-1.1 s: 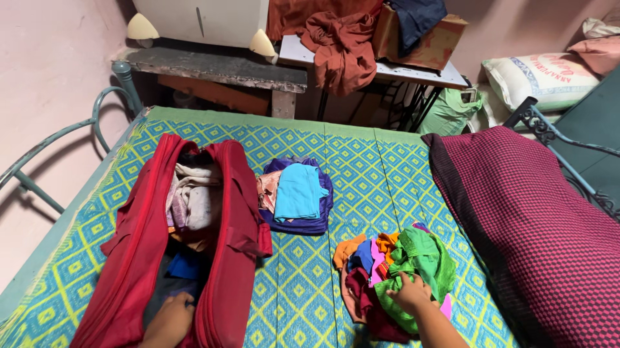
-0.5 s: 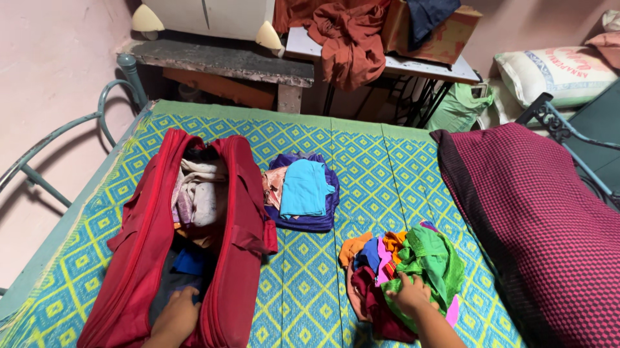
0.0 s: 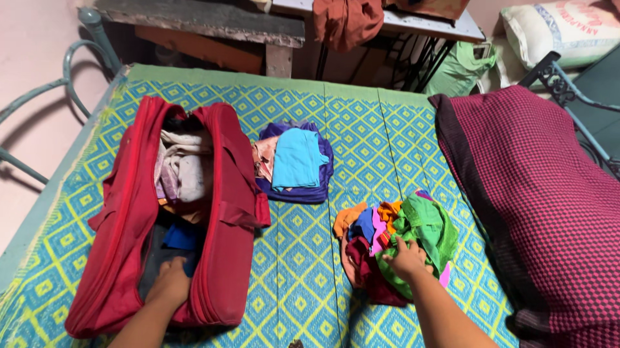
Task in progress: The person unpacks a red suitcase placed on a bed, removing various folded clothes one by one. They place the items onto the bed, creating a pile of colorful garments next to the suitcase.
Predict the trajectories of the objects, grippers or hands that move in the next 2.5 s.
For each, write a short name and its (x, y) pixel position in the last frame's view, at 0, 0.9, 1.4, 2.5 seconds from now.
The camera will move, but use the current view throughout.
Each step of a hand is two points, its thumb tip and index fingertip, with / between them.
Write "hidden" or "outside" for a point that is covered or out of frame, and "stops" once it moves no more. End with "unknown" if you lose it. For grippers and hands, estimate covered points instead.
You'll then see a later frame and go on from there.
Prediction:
left hand: (194, 272)/(181, 257) (187, 288)/(153, 259) (184, 268)/(162, 256) (173, 246)/(168, 238)
right hand: (383, 256)/(398, 236) (376, 261)/(385, 237) (374, 261)/(378, 239) (368, 248)/(375, 234)

